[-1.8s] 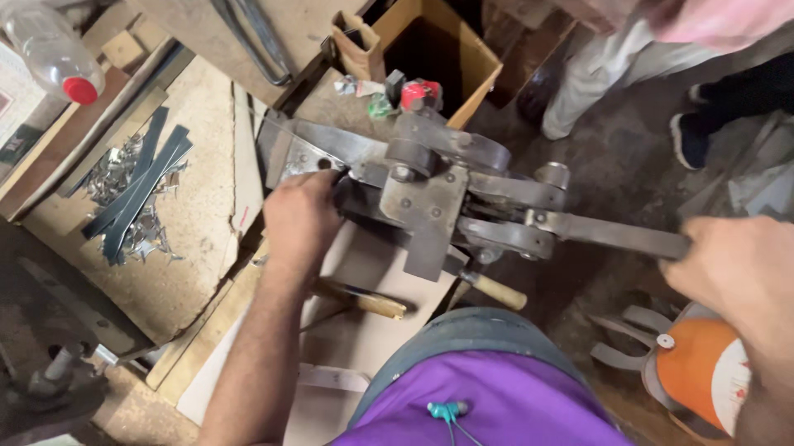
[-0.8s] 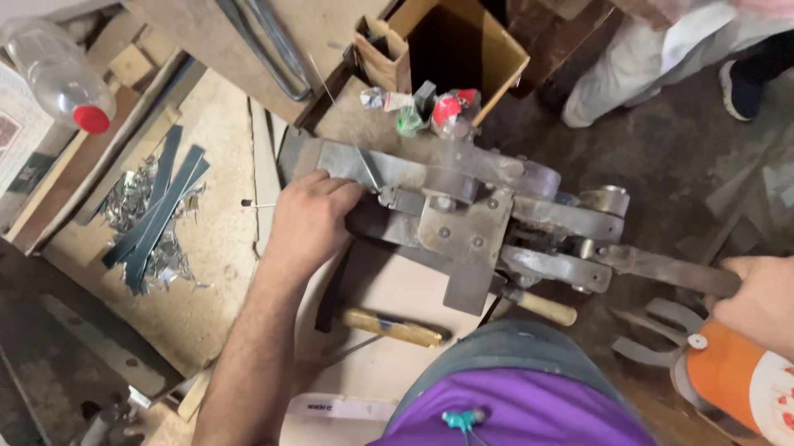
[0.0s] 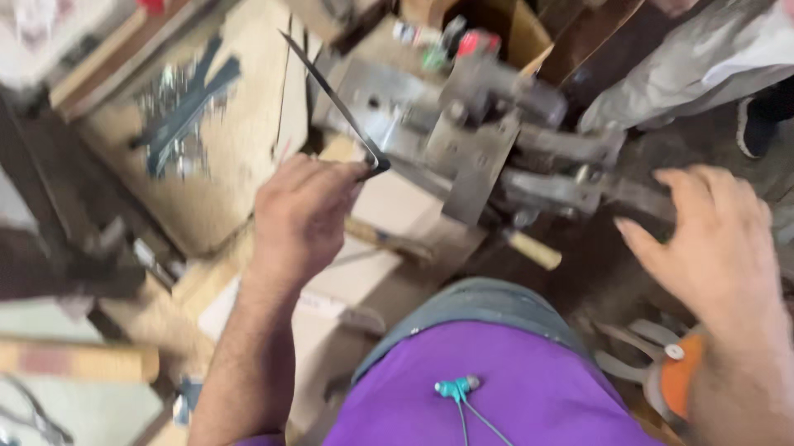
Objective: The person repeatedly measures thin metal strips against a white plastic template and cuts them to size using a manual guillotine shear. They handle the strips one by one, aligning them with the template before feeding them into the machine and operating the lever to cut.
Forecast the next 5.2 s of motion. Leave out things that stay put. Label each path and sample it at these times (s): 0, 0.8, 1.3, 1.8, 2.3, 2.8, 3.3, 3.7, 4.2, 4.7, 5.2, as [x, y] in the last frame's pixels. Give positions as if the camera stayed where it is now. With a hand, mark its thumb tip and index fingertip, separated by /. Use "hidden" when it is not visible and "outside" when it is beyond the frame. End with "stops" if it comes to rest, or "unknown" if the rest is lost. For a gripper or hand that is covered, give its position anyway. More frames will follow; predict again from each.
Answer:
bent dark metal strip: [366, 146] [177, 400] [194, 402] [207, 329] [266, 285] [289, 313] [275, 346] [327, 366] [370, 198] [386, 96] [387, 104]
white plastic template: [337, 310] [337, 310] [340, 318] [281, 321] [318, 311] [335, 339] [327, 331] [337, 314] stops
long metal machine lever: [648, 201] hidden hidden hidden [603, 253] [603, 253] [603, 253] [603, 253] [702, 245] [665, 246] [692, 262]
left hand: [354, 192]/[358, 176] outside/[150, 436] [152, 389]/[131, 373] [211, 346]/[201, 318] [256, 319]/[258, 298] [260, 339]/[269, 329] [269, 374]/[275, 355] [290, 389]/[302, 387] [342, 222]/[361, 222] [356, 117]/[366, 108] [356, 103]/[378, 93]
right hand: [633, 227]/[669, 187] outside [346, 369]/[348, 339] [292, 415]/[288, 358] [336, 400]/[319, 339] [364, 398]/[330, 360] [351, 344]/[337, 334] [353, 326]/[349, 330] [610, 236]/[658, 192] [683, 268]/[703, 263] [690, 280]/[698, 272]

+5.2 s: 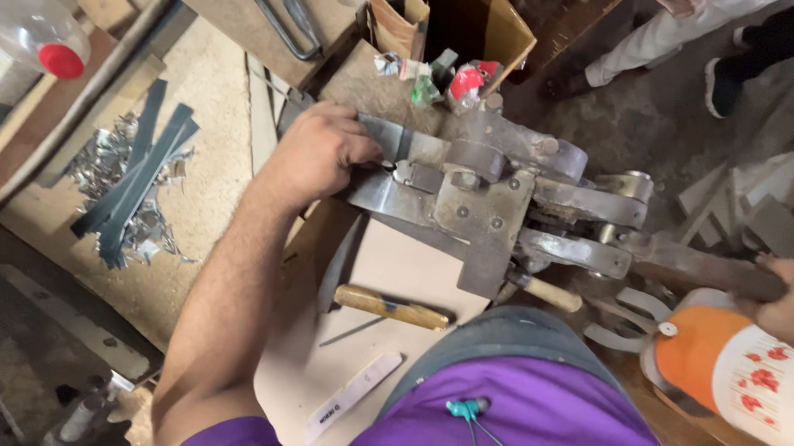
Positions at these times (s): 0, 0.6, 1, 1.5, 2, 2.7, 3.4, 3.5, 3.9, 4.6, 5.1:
bent dark metal strip: [385, 166] [386, 170] [377, 144] [375, 145] [371, 170] [378, 376] [296, 427] [293, 423] [301, 425] stops
long metal machine lever: [717, 270] [717, 270] [724, 266] [705, 264] [679, 267] [687, 287] stops
left hand: [348, 170]/[373, 156] [351, 179]/[372, 163] [346, 179]/[366, 160] [352, 179]/[370, 158] [353, 195]/[368, 179] [367, 444]/[391, 422] outside/[289, 445] outside/[294, 443] outside outside outside/[298, 444]
right hand: [716, 289]/[722, 278] [730, 289]/[723, 272] [738, 277]/[724, 260] [719, 265]/[716, 239] [698, 284]/[716, 266] [574, 380]/[587, 356] [392, 420]/[379, 397] [387, 420]/[376, 394] [397, 418]/[376, 401] [401, 421]/[384, 404] [400, 422]/[383, 396]

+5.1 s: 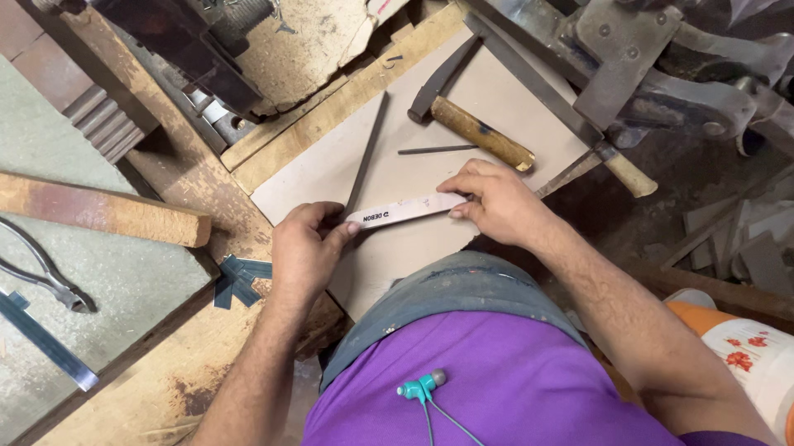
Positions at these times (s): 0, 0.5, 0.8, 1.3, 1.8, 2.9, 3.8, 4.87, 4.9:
bent dark metal strip: [355, 190] [350, 177] [360, 175] [366, 169] [381, 149] outside outside outside outside
white plastic template: [404, 209] [397, 210] [403, 214] [410, 213] [421, 190] stops
long metal machine lever: [774, 118] [774, 118] [774, 118] [774, 118] [774, 118] [766, 175] [754, 194] [759, 130] [759, 127]
left hand: [358, 225]/[339, 210] [349, 228]/[336, 199] [352, 224]/[340, 196] [356, 203]/[345, 174] [386, 173]/[383, 167] outside outside [529, 23]/outside [521, 29]/outside
right hand: [449, 217]/[440, 190] [455, 221]/[435, 197] [457, 236]/[435, 206] [460, 254]/[449, 219] [454, 250]/[460, 220] [737, 187]/[779, 177] [746, 226]/[747, 204] [712, 165]/[745, 139] [698, 159]/[724, 135]

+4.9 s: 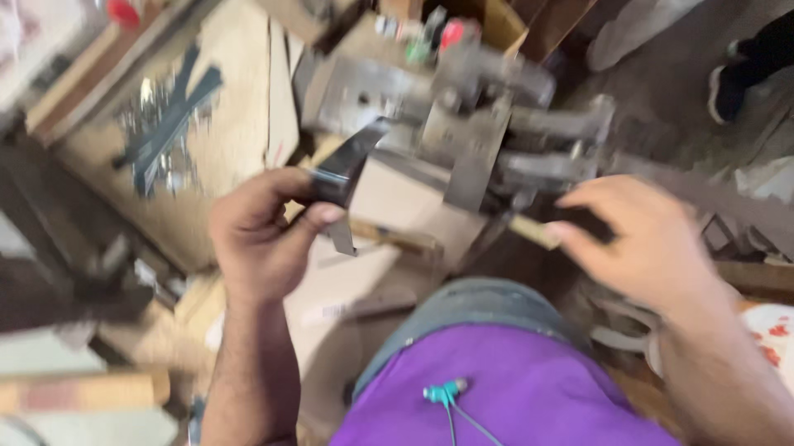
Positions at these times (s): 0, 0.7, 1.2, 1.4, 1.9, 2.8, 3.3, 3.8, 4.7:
bent dark metal strip: [337, 171] [211, 360] [225, 330] [237, 326] [272, 309] [272, 293] [303, 335] [317, 365] [331, 396]
white plastic template: [362, 306] [352, 300] [301, 312] [317, 308] [327, 308] [326, 295] [367, 316] [370, 324] [356, 321]
left hand: [335, 210]/[315, 191] [190, 362]/[185, 351] [221, 347]/[210, 327] [239, 343]/[232, 323] [286, 341]/[266, 325] [275, 321]/[264, 308] [293, 376]/[304, 359] [299, 377]/[289, 361] [303, 388]/[297, 389]
right hand: [558, 237]/[575, 205] [386, 361]/[383, 333] [329, 404]/[316, 350] [344, 398]/[333, 343] [358, 357]/[334, 334] [351, 359]/[327, 325] [385, 344]/[360, 336] [370, 344]/[347, 333] [361, 342]/[350, 347]

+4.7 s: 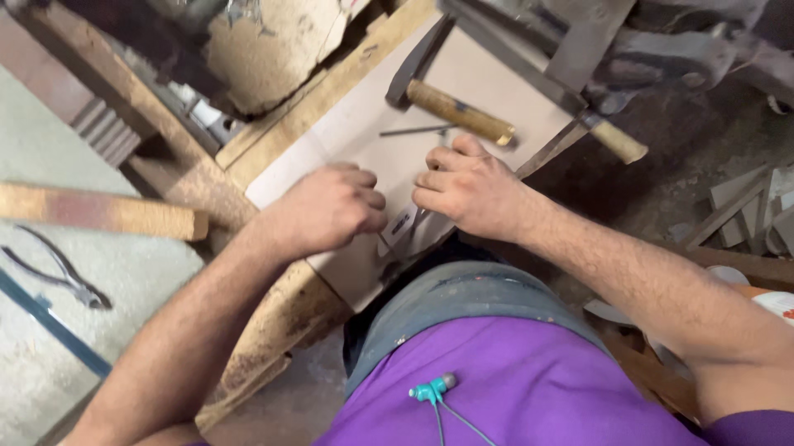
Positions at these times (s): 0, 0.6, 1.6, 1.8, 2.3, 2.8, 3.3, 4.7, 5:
bent dark metal strip: [390, 245] outside outside outside outside outside outside outside outside
long metal machine lever: [767, 62] outside outside [773, 119] [759, 120] [752, 122] [742, 125] [748, 119] [761, 98]
left hand: [365, 228]/[360, 226] outside outside outside outside outside outside outside outside
right hand: [436, 196]/[423, 198] [744, 126]/outside [784, 137]/[784, 110] [781, 141]/[789, 132] [762, 146]/[786, 136] [758, 153]/[777, 147] [740, 157]/[772, 156] [745, 139]/[772, 141] [756, 127]/[779, 134]

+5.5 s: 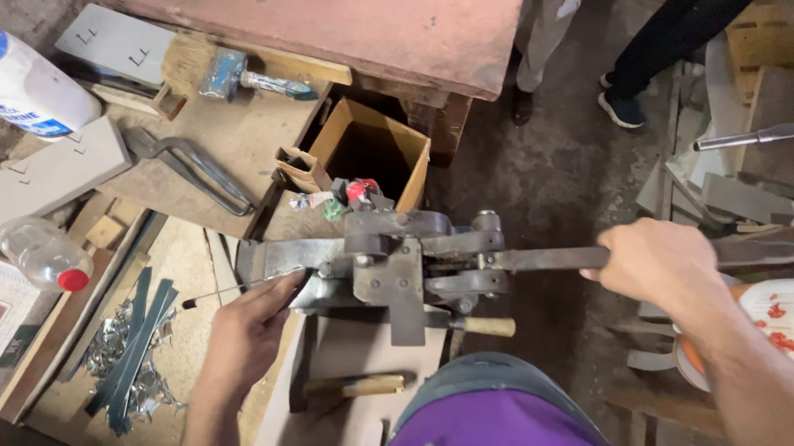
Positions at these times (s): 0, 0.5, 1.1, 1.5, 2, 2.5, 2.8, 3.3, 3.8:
bent dark metal strip: [273, 278] [347, 415] outside outside outside outside outside outside [313, 444]
white plastic template: [372, 435] [372, 435] [372, 435] [372, 435] [367, 444] [369, 439] outside outside outside
long metal machine lever: [589, 258] [651, 274] stops
left hand: [291, 311]/[300, 277] outside/[341, 415] outside outside outside outside outside outside outside
right hand: [589, 276]/[611, 266] [507, 330]/[511, 287] outside outside outside outside/[364, 433] outside outside outside

